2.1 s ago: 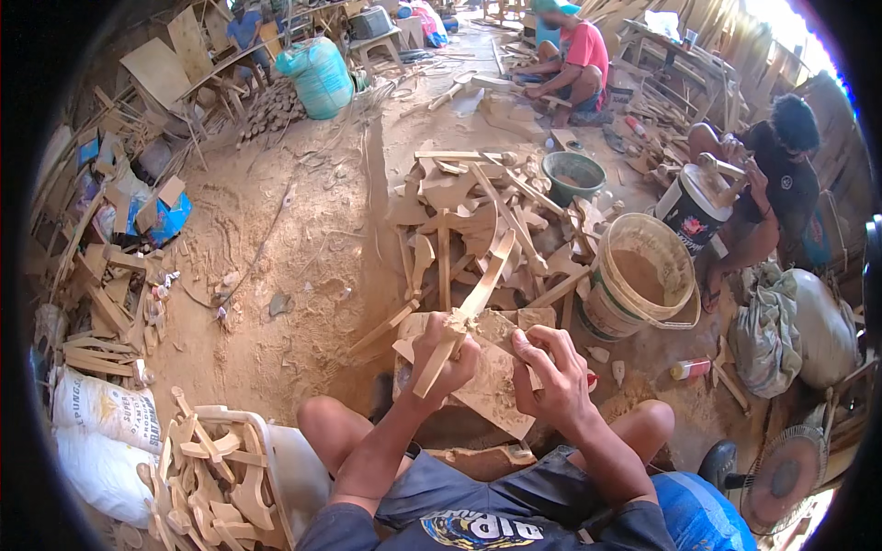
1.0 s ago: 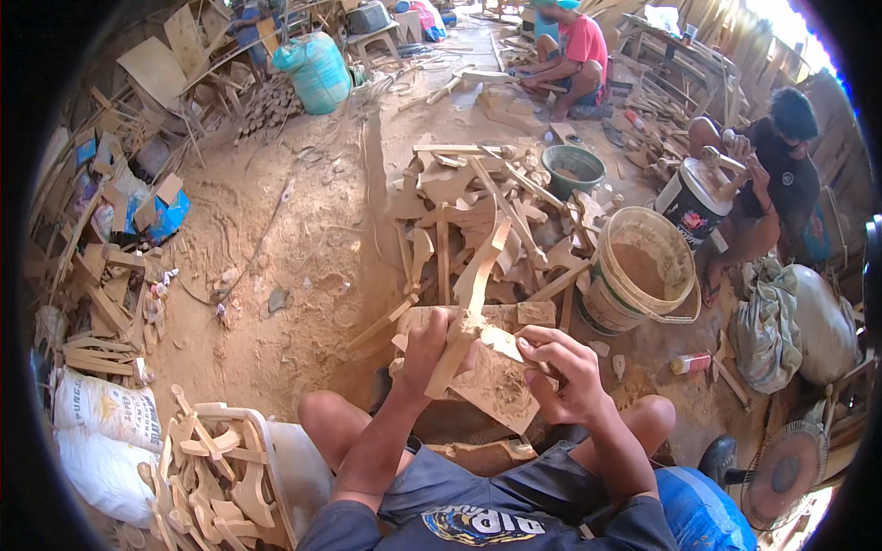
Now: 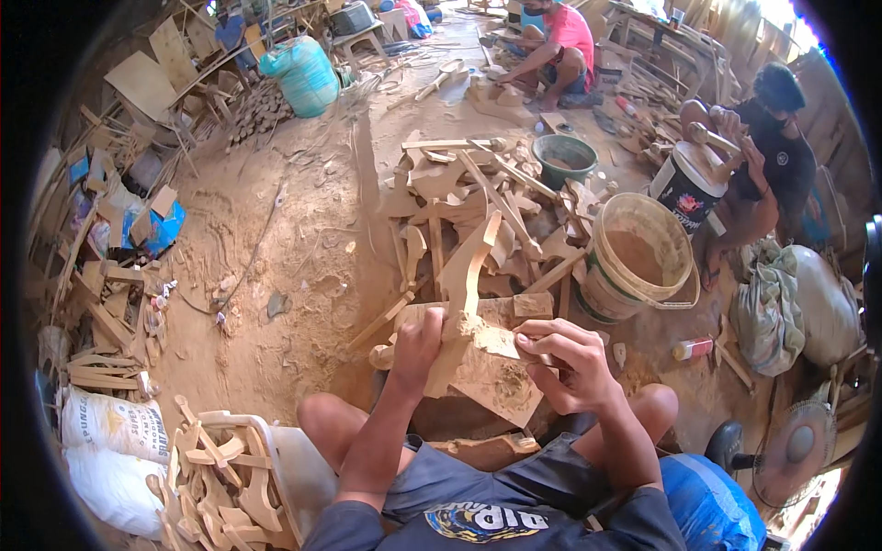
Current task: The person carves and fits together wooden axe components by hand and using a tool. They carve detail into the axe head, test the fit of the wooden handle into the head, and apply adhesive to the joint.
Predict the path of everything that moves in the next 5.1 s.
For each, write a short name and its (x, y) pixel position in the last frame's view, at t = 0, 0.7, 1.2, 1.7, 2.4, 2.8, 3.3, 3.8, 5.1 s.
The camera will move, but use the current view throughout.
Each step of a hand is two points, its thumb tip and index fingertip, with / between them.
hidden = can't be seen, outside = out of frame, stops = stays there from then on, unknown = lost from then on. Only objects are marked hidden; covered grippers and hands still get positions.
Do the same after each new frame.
wooden toy axe: (459, 306) (468, 308) (473, 315) (478, 323) (473, 323) (472, 322) (470, 320) (474, 327) (484, 334)
flat wooden putty spatula: (510, 344) (528, 327) (540, 332) (523, 357) (514, 353) (512, 364) (535, 351) (518, 355) (521, 370)
left hand: (467, 343)/(441, 315) (467, 338)/(452, 318) (453, 337)/(454, 333) (458, 343)/(455, 343) (452, 349)/(450, 347) (450, 346)/(448, 342) (451, 344)/(448, 340) (451, 345)/(454, 342) (461, 350)/(463, 352)
right hand: (534, 369)/(523, 345) (550, 346)/(546, 324) (557, 346)/(556, 334) (538, 369)/(540, 351) (525, 365)/(528, 347) (522, 379)/(527, 360) (544, 364)/(550, 344) (546, 367)/(529, 347) (550, 382)/(536, 370)

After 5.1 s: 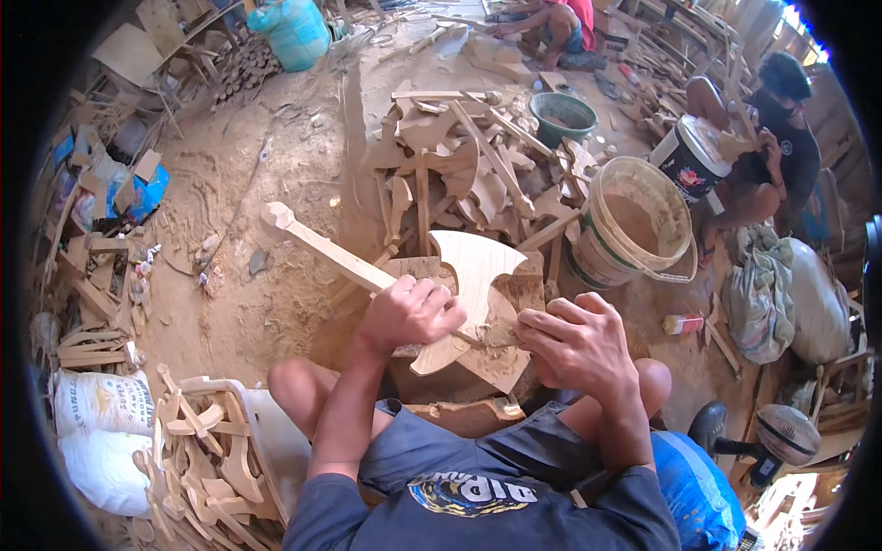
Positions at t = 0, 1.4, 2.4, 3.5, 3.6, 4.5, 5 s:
wooden toy axe: (470, 293) (456, 356) (442, 360) (431, 329) (424, 332) (444, 329) (449, 326)
flat wooden putty spatula: (510, 335) (559, 290) (536, 276) (518, 277) (510, 278) (496, 291) (518, 292)
left hand: (445, 309)/(447, 312) (445, 361)/(463, 349) (426, 346)/(465, 358) (426, 291)/(438, 287) (364, 284)/(392, 327) (397, 290)/(390, 335) (398, 288)/(389, 331)
right hand: (541, 350)/(526, 335) (496, 323)/(495, 294) (506, 288)/(506, 280) (491, 304)/(483, 290) (489, 303)/(484, 288) (527, 298)/(510, 281) (552, 296)/(534, 272)

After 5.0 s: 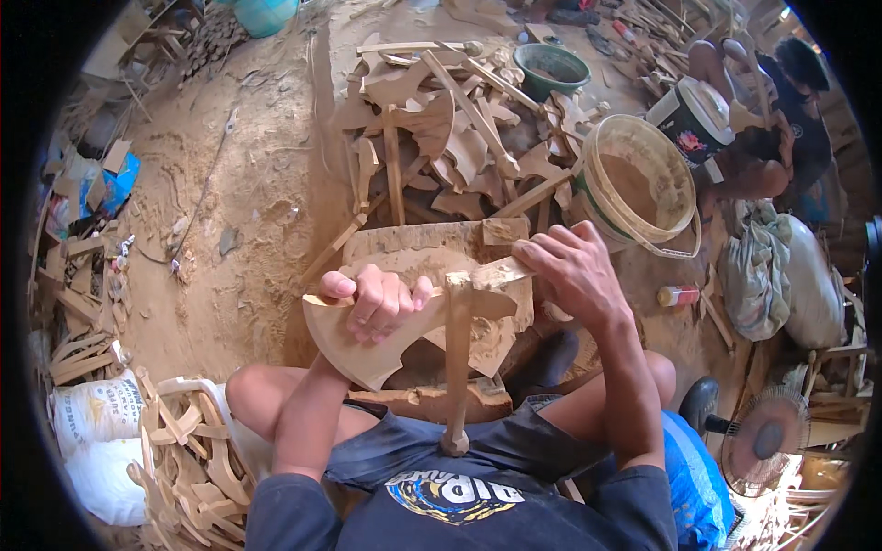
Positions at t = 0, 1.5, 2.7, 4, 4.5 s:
flat wooden putty spatula: (502, 273) (488, 298) (494, 286) (498, 251) (507, 251)
left hand: (350, 284)/(346, 333) (360, 294)/(351, 340) (351, 301)/(348, 342) (395, 288)/(385, 333) (383, 290)/(374, 335)
right hand: (542, 277)/(520, 250) (521, 316)/(498, 275) (516, 308)/(505, 262) (547, 260)/(513, 231) (558, 255)/(525, 239)

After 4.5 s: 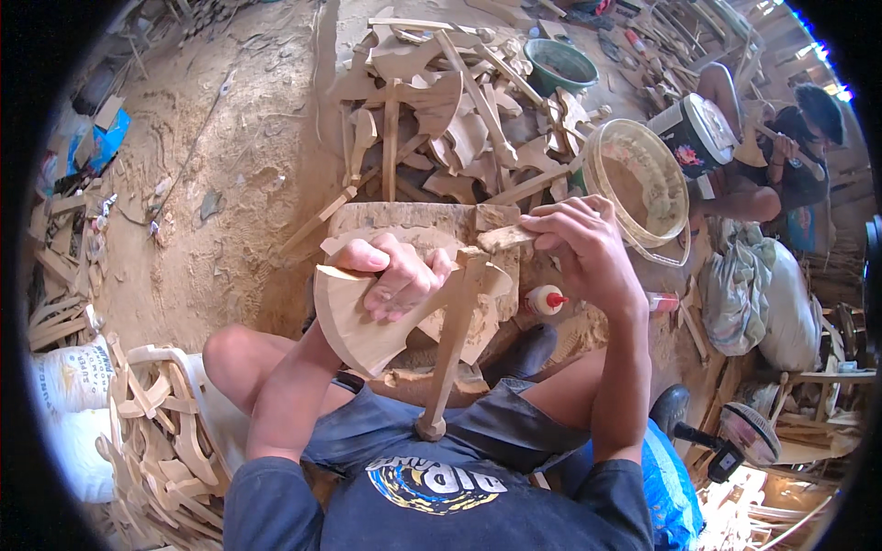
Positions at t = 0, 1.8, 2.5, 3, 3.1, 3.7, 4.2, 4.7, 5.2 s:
wooden toy axe: (413, 314) (411, 309) (413, 311) (405, 311) (407, 309) (399, 310) (383, 316) (377, 314) (388, 314)
flat wooden putty spatula: (507, 237) (519, 252) (492, 259) (520, 261) (497, 263) (510, 241) (467, 261) (485, 248) (463, 269)
left hand: (381, 263)/(365, 312) (361, 266)/(353, 315) (377, 269)/(360, 315) (360, 267)/(343, 317) (361, 271)/(348, 317) (360, 273)/(351, 318) (381, 259)/(377, 302) (373, 253)/(369, 293) (391, 252)/(388, 288)
right hand: (558, 247)/(527, 226) (527, 279)/(531, 255) (527, 272)/(516, 259) (542, 280)/(534, 257) (525, 285)/(512, 259) (521, 270)/(521, 245) (472, 275)/(479, 268) (490, 272)/(495, 255) (495, 293)/(487, 281)

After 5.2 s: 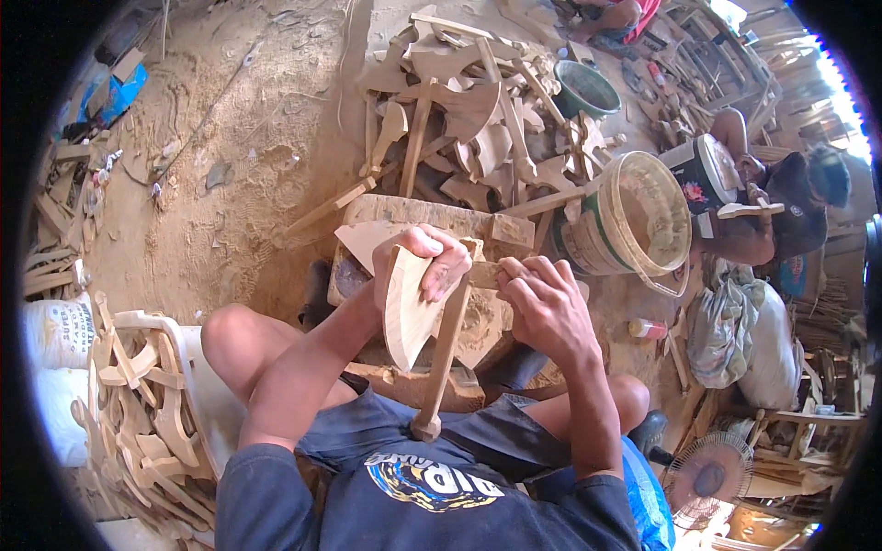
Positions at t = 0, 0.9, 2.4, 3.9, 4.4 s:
wooden toy axe: (418, 310) (426, 307) (461, 279) (470, 227) (375, 239)
flat wooden putty spatula: (487, 275) (485, 297) (588, 237) (562, 318) (496, 379)
left hand: (431, 249)/(419, 284) (438, 248)/(424, 283) (472, 270)/(471, 249) (384, 182)/(435, 231) (290, 151)/(376, 190)
right hand: (513, 302)/(509, 290) (519, 313)/(512, 304) (570, 252)/(582, 242) (502, 321)/(521, 319) (458, 389)/(461, 362)

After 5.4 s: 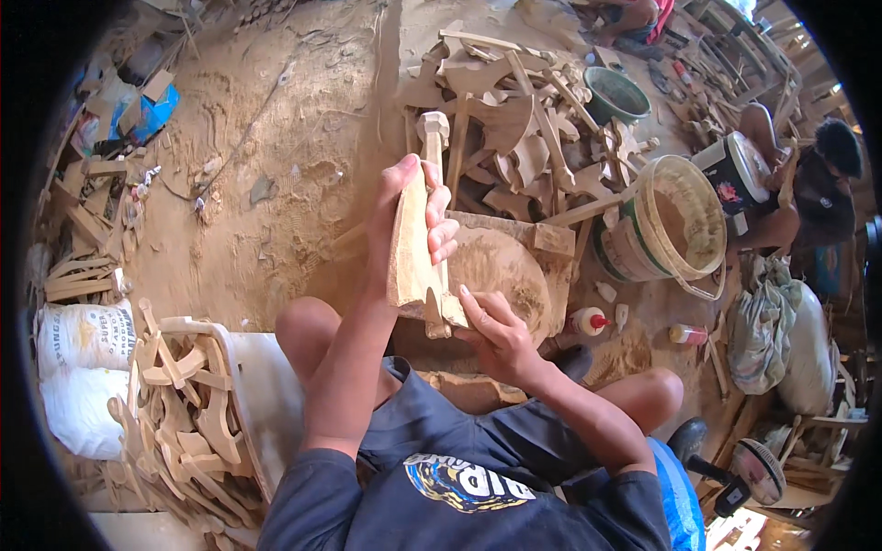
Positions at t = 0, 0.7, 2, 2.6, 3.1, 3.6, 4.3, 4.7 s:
wooden toy axe: (413, 248) (380, 254) (413, 252) (430, 253) (453, 252) (464, 249) stops
flat wooden putty spatula: (455, 311) (460, 329) (474, 316) (464, 322) (463, 315) (464, 315) stops
left hand: (402, 156)/(430, 177) (367, 154)/(400, 176) (398, 159)/(427, 179) (395, 160)/(411, 184) (418, 169)/(425, 184) (431, 166)/(429, 182) stops
right hand: (462, 334)/(458, 289) (487, 336)/(480, 323) (500, 327)/(490, 315) (493, 344)/(486, 328) (495, 343)/(483, 321) (491, 353)/(477, 322) (493, 349)/(480, 325) (497, 349)/(484, 321)

